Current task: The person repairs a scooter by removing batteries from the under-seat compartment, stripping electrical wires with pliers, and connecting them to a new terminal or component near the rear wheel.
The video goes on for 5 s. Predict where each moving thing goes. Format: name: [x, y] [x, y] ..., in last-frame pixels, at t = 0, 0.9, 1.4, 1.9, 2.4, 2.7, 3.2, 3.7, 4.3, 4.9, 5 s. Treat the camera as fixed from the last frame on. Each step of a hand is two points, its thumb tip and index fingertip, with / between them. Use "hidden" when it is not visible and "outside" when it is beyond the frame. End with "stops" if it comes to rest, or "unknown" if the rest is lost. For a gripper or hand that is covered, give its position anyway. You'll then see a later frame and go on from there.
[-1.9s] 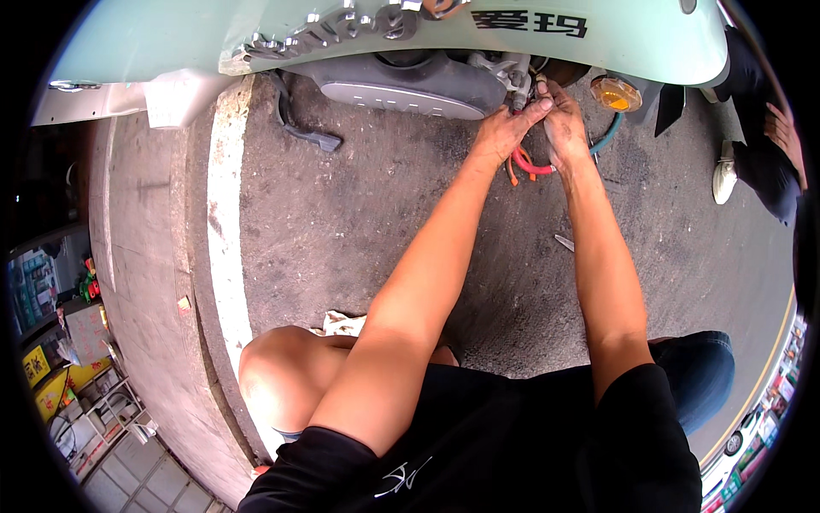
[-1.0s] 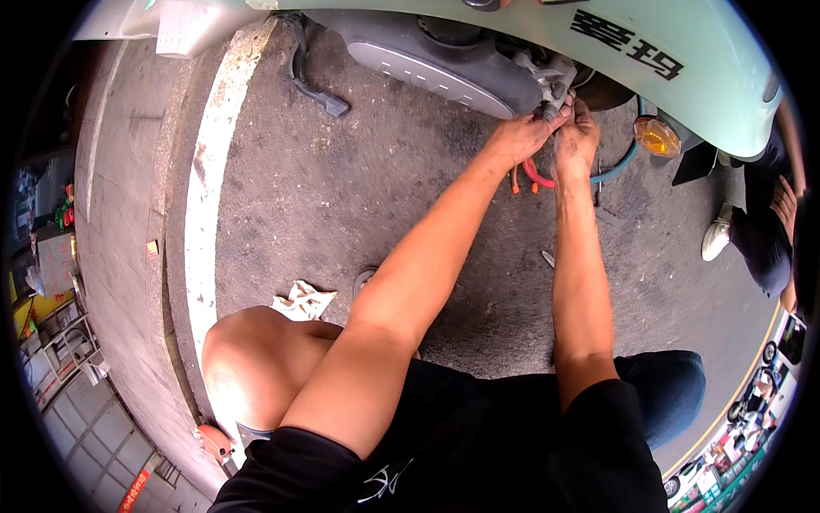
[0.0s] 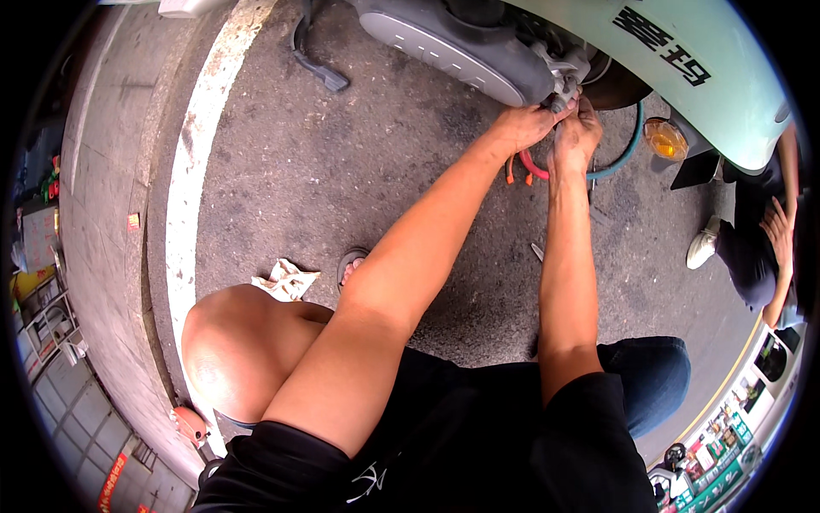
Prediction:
red and teal air hose: [538, 173] [538, 172] [537, 173] [561, 230] [650, 263] stops
black-handled tire plug tool: [593, 205] [593, 205] [593, 205] [593, 205] [593, 205] [592, 188] [611, 154] [547, 83] [562, 90] stops
scooter rear wheel with black tire: [611, 85] [611, 85] [611, 85] [611, 85] [603, 106] [600, 115] [620, 117] [614, 108] stops
left hand: [577, 106]/[566, 92] [578, 105]/[564, 94] [576, 109]/[561, 100] [492, 75]/[475, 64] [469, 42]/[477, 53] [512, 66]/[486, 48] [573, 86]/[538, 57] [572, 88]/[534, 58] [613, 89]/[571, 47] [574, 86]/[530, 52] [572, 90]/[529, 58]
right hand: [571, 93]/[563, 85] [571, 92]/[564, 85] [569, 92]/[562, 86] [542, 166]/[536, 171] [631, 244]/[631, 225] [576, 215]/[573, 194] [605, 159]/[601, 145] [546, 78]/[538, 73] [569, 83]/[552, 78] stops

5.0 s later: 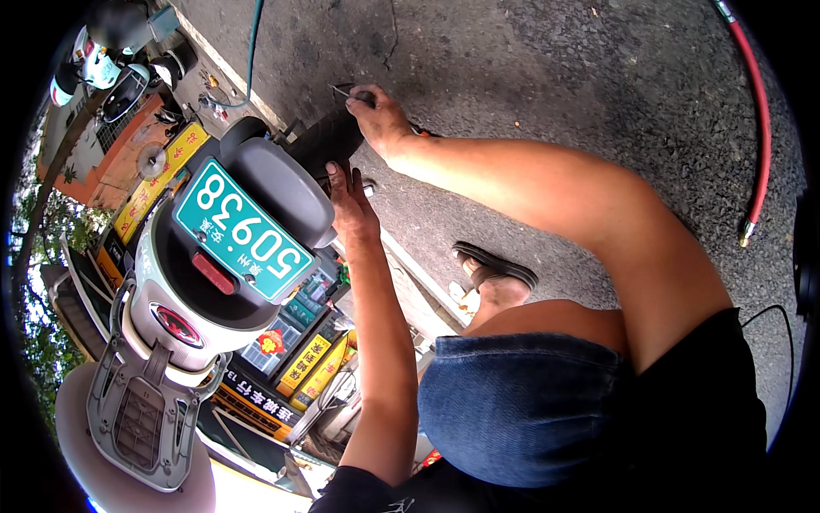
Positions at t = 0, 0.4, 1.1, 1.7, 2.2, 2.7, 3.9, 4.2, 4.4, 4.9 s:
black-handled tire plug tool: [361, 97] [404, 111] [407, 139] [430, 169] [416, 146] [401, 135] [397, 145] stops
scooter rear wheel with black tire: [325, 142] [328, 143] [330, 155] [320, 244] [317, 319] [325, 295] [330, 278] [333, 270] stops
left hand: [329, 167]/[324, 163] [325, 172]/[323, 161] [316, 176]/[318, 157] [330, 181]/[318, 167] [305, 198]/[303, 180] [305, 164]/[294, 158] [289, 161]/[278, 152] stops
right hand: [347, 103]/[355, 97] [387, 127]/[389, 116] [395, 153]/[392, 138] [448, 180]/[432, 145] [395, 150]/[399, 136] [390, 146]/[387, 125] [393, 153]/[383, 134] [391, 149]/[382, 130] [393, 151]/[382, 132] [398, 146]/[379, 133]

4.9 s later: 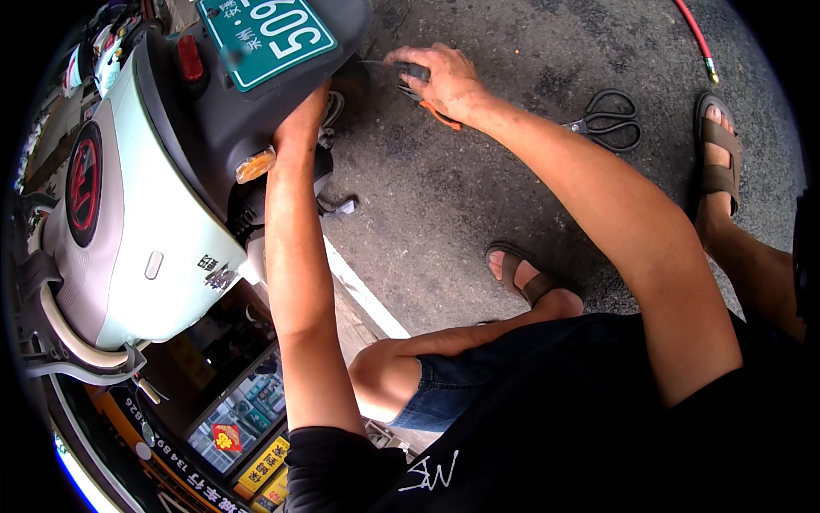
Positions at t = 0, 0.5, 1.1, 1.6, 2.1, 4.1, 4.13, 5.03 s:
black-handled tire plug tool: [410, 71] [415, 64] [405, 93] [427, 92] [440, 63] [393, 99] [395, 96] [387, 88]
scooter rear wheel with black tire: [345, 94] [344, 92] [345, 99] hidden hidden [333, 75] stops
left hand: [301, 64]/[293, 54] [301, 63]/[295, 54] [306, 66]/[302, 60] [331, 74]/[319, 55] [157, 351]/[150, 344] [64, 356]/[73, 348] [64, 355]/[72, 346] [58, 363]/[65, 354]
right hand: [409, 77]/[393, 58] [401, 80]/[395, 65] [398, 62]/[400, 66] [412, 57]/[422, 61] [416, 44]/[431, 50] [404, 94]/[395, 88] [403, 90]/[396, 86] [379, 81]/[374, 87]

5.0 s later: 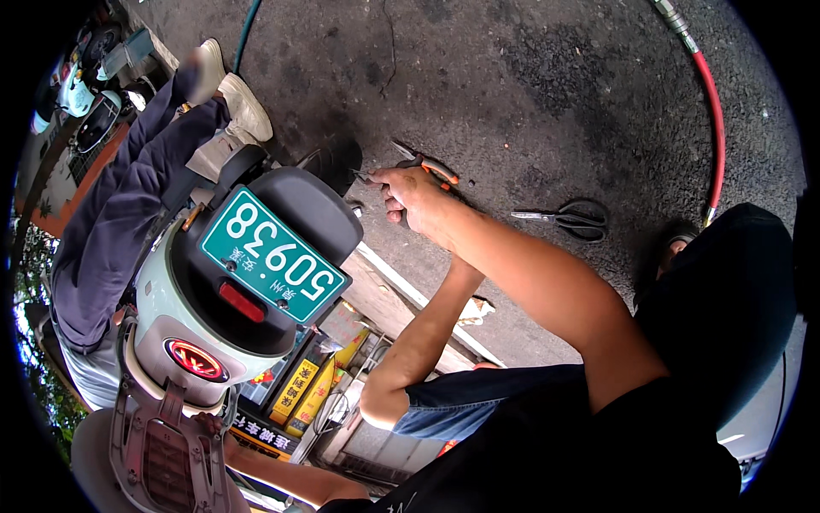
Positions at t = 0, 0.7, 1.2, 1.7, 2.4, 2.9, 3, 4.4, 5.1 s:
black-handled tire plug tool: [382, 186] [379, 189] [391, 189] [378, 189] [384, 181] [376, 181] [377, 182] [386, 176] [378, 168]
right hand: [374, 177]/[370, 186] [368, 176]/[367, 188] [371, 165]/[377, 184] [368, 189]/[380, 185] [363, 183]/[376, 191] [369, 168]/[371, 179] [368, 169]/[371, 180] [357, 178]/[371, 189] [356, 165]/[361, 180]

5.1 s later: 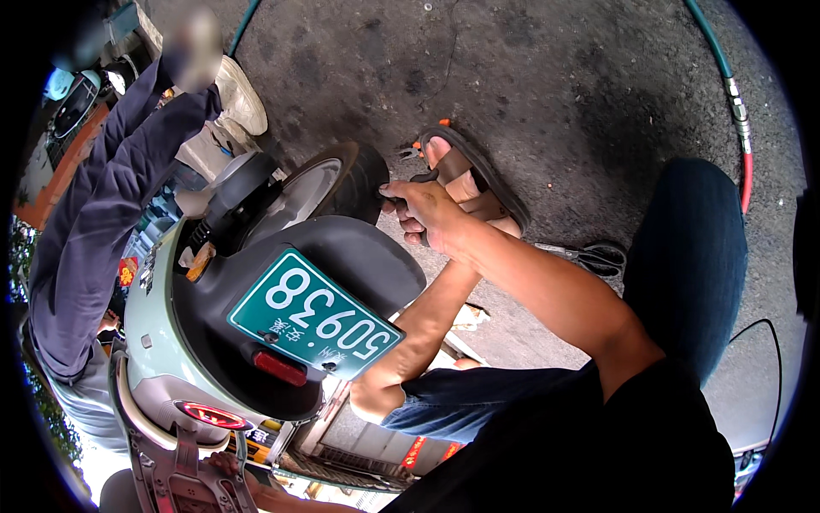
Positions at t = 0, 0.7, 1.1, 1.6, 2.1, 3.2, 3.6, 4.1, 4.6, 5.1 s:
black-handled tire plug tool: [413, 192] [396, 204] [396, 173] [424, 147] [437, 121] [433, 113] [642, 96] [579, 84] stops
black-handled scissors: [589, 256] [589, 256] [589, 256] [589, 256] [589, 256] [589, 256] [589, 256] [584, 252] [521, 258] [405, 185]
orange-handled pliers: [418, 146] [418, 146] [418, 146] [423, 154] [428, 161] [438, 125] [416, 163] [427, 158] stops
left hand: [208, 462]/[204, 451] [201, 466]/[197, 454] [188, 453]/[184, 441] [257, 470]/[243, 461] [385, 174]/[391, 150] [398, 118]/[399, 113] [393, 149]/[398, 134] [392, 186]/[397, 170] [380, 180]/[387, 168] [385, 191]/[391, 175]
right hand: [387, 187]/[392, 205] [382, 185]/[389, 199] [383, 160]/[388, 175] [451, 176]/[427, 155] [436, 169]/[448, 131] [446, 168]/[438, 126] [620, 147]/[644, 103] [626, 247]/[593, 220] [528, 267]/[536, 218] [390, 178]/[405, 154]

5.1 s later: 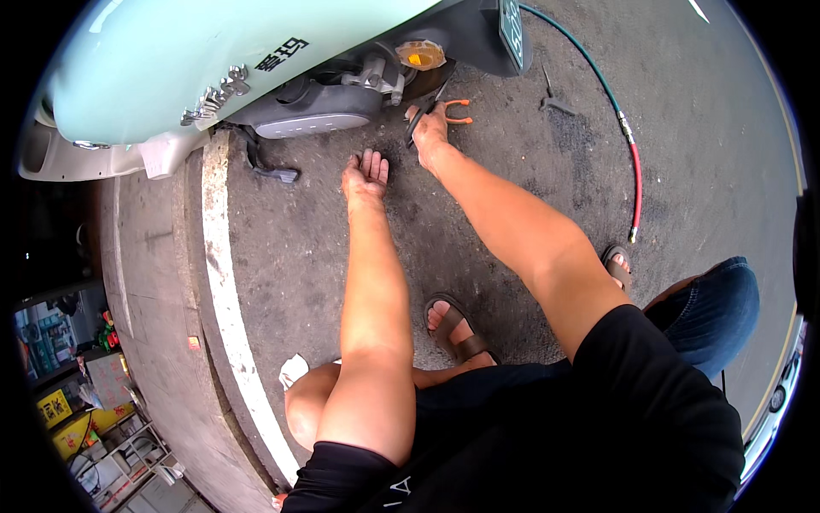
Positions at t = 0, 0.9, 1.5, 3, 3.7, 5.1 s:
black-handled scissors: [424, 112] [429, 112] [437, 114] [525, 82] [473, 47] [579, 86]
left hand: [348, 154]/[357, 150] [388, 151]/[399, 147] [387, 165]/[395, 160] [456, 74]/[455, 73] [454, 78]/[458, 72] [417, 56]/[452, 33]
right hand: [407, 108]/[423, 105] [422, 104]/[434, 106] [435, 98]/[440, 103] [538, 93]/[540, 71] [503, 21]/[486, 18] [644, 194]/[636, 185]

